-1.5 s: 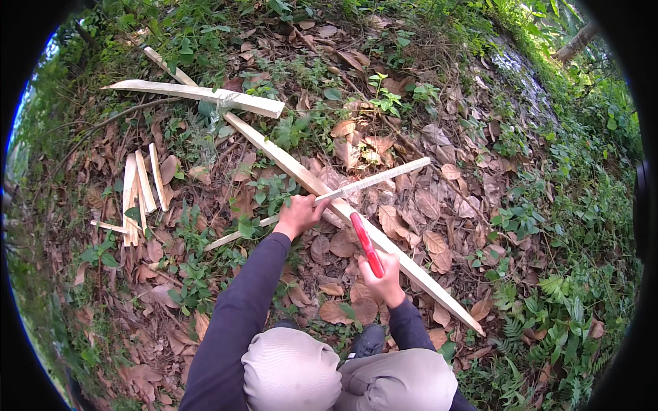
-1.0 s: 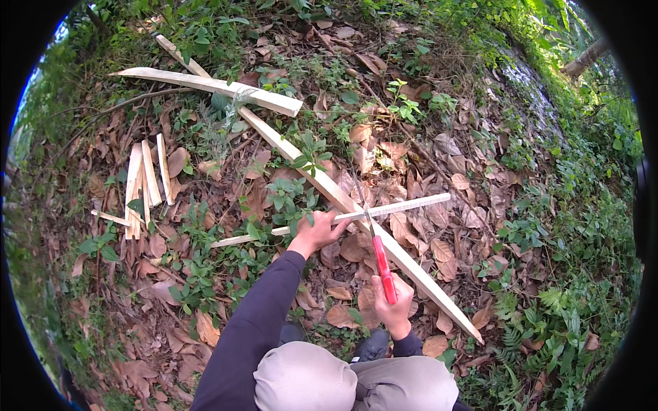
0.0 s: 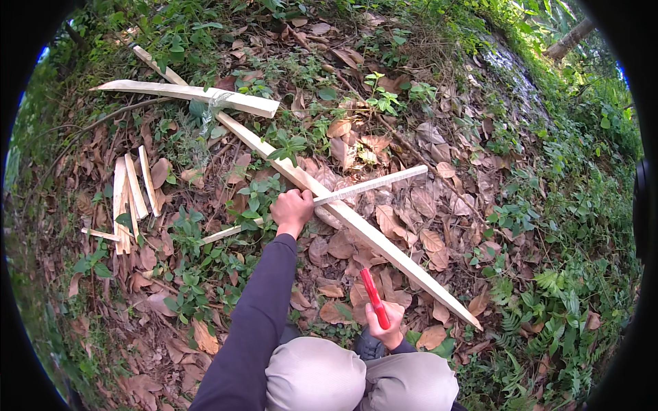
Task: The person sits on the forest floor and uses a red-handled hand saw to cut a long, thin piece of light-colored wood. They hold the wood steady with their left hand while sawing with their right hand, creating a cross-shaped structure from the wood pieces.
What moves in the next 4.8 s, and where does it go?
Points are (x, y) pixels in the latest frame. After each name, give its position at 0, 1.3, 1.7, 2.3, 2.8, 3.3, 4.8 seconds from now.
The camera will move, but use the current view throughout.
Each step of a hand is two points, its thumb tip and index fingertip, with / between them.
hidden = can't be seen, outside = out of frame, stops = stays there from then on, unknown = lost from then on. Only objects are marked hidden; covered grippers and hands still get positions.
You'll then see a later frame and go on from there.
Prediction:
red-handled hand saw: (364, 267) (358, 239) (360, 247) (369, 274) (361, 268) (364, 272) (363, 264)
right hand: (369, 307)/(371, 310) (364, 281)/(369, 289) (368, 289)/(371, 294) (374, 316)/(376, 318) (367, 317)/(371, 321) (373, 319)/(375, 321) (370, 309)/(371, 310)

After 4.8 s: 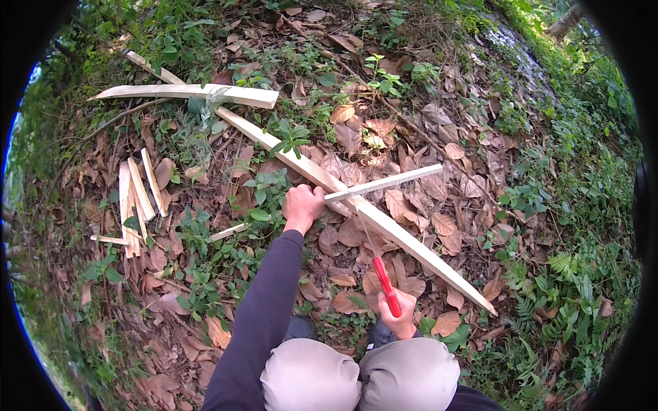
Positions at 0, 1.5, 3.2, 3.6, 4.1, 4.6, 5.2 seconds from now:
red-handled hand saw: (373, 252) (353, 230) (372, 248) (391, 272) (362, 224) (372, 244) (367, 224)
long thin wood strip: (325, 198) (286, 184) (303, 176) (308, 181) (305, 178) (304, 180) (309, 178)
left hand: (316, 189)/(310, 197) (284, 170)/(279, 179) (294, 171)/(287, 181) (296, 173)/(290, 182) (294, 174)/(290, 183) (294, 174)/(290, 184) (299, 173)/(295, 182)
right hand: (382, 298)/(384, 299) (364, 273)/(364, 272) (393, 304)/(393, 303) (398, 306)/(398, 306) (384, 278)/(386, 278) (387, 285)/(390, 287) (389, 276)/(392, 278)

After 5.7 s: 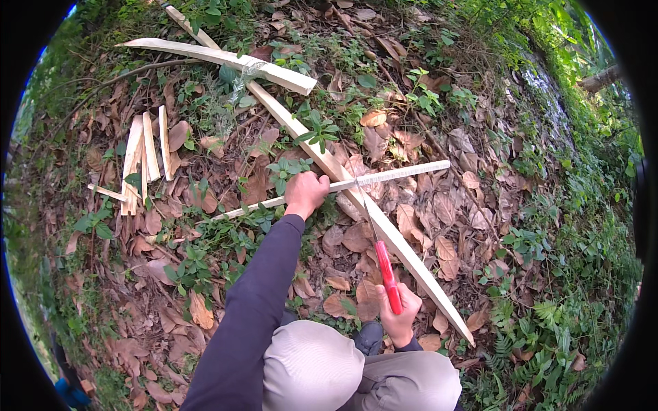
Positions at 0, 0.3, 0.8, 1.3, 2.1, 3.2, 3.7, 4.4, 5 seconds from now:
red-handled hand saw: (377, 238) (381, 273) (375, 260) (364, 222) (353, 207) (382, 261) (370, 229) (381, 250) (374, 249)
long thin wood strip: (330, 188) (333, 189) (317, 167) (314, 165) (315, 166) (322, 163) (319, 164) (323, 163) (322, 172)
left hand: (322, 177)/(315, 186) (324, 175)/(316, 184) (305, 159)/(297, 166) (304, 158)/(295, 164) (306, 160)/(299, 167) (309, 153)/(302, 161) (313, 155)/(307, 163) (312, 156)/(305, 164) (311, 163)/(305, 169)
right hand: (379, 286)/(386, 291) (380, 309)/(384, 313) (382, 304)/(384, 301) (375, 279)/(377, 279) (370, 268)/(377, 274) (389, 306)/(391, 307) (386, 286)/(389, 289) (390, 300)/(392, 302) (388, 302)/(392, 304)

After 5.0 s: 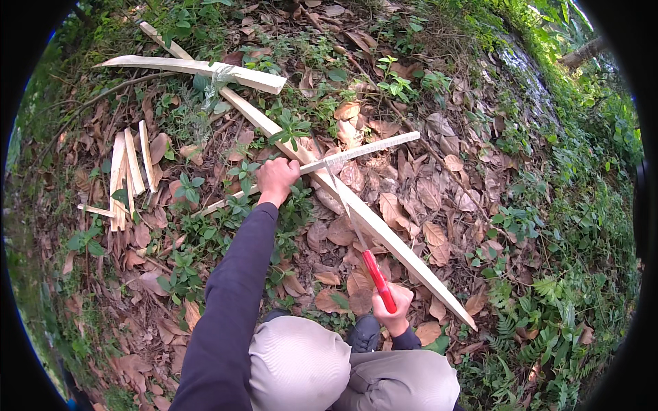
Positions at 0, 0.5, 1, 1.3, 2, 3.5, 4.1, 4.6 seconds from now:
red-handled hand saw: (361, 241) (361, 246) (366, 263) (370, 272) (349, 227) (349, 208) (360, 266) (356, 246)
right hand: (380, 293)/(384, 295) (372, 292)/(375, 295) (372, 308)/(374, 308) (377, 313)/(377, 315) (360, 278)/(361, 281) (358, 264)/(362, 270) (360, 296)/(361, 301) (360, 281)/(361, 282)

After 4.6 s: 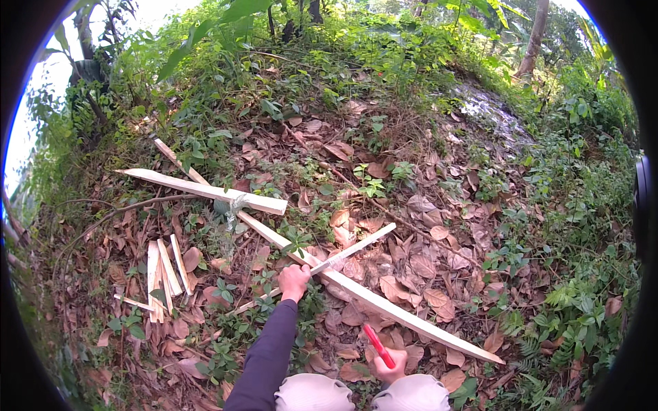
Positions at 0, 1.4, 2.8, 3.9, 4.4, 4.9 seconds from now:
red-handled hand saw: (364, 323) (343, 287) (470, 321) (379, 256) (403, 241) (395, 238)
long thin wood strip: (311, 271) (309, 273) (269, 298) stops
short pale wood stick: hidden hidden (366, 261) (134, 298) (134, 290) (185, 294)
short thin wood stick: (135, 303) (135, 303) (135, 303) (129, 299) (131, 288) (180, 295)
left hand: (305, 265)/(300, 272) (303, 266)/(298, 273) (349, 264)/(350, 261) (144, 299)/(139, 308) (149, 299)/(144, 304) (199, 300)/(200, 305)
right hand: (373, 349)/(374, 349) (366, 330)/(368, 335) (480, 369)/(478, 373) (442, 312)/(443, 322) (449, 290)/(447, 289) (439, 283)/(440, 291)

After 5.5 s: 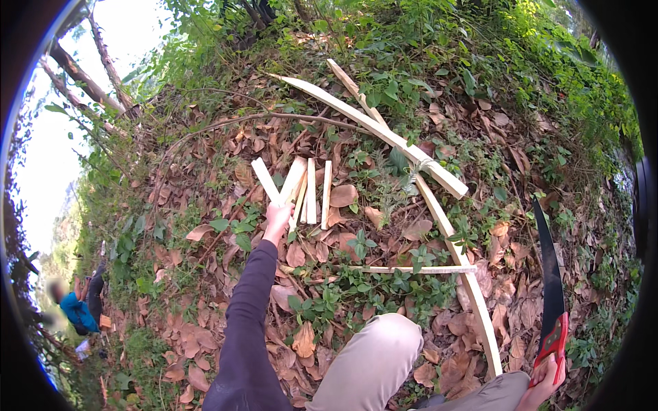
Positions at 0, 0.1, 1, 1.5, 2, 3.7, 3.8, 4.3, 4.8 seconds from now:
red-handled hand saw: (553, 293) (556, 293) (558, 305) (561, 302) (560, 304) (562, 330) (554, 338) (537, 347) (544, 348)
short pale wood stick: (268, 183) (293, 185) (292, 189) (297, 175) (324, 198) stops
short thin wood stick: (263, 184) (288, 185) (286, 188) (290, 175) (320, 198) stops
left hand: (297, 204)/(293, 203) (300, 208)/(291, 202) (306, 210)/(304, 206) (316, 198)/(301, 193) (351, 212)/(339, 196) (325, 328)/(353, 331) (374, 315)/(373, 300) (451, 262)/(444, 260) (446, 170)/(441, 177)
right hand: (554, 356)/(553, 356) (553, 357)/(552, 357) (555, 368)/(552, 368) (559, 363)/(552, 373) (554, 365)/(549, 371) (549, 387)/(545, 389) (545, 385)/(541, 387) (537, 372)/(536, 371) (543, 380)/(544, 377)

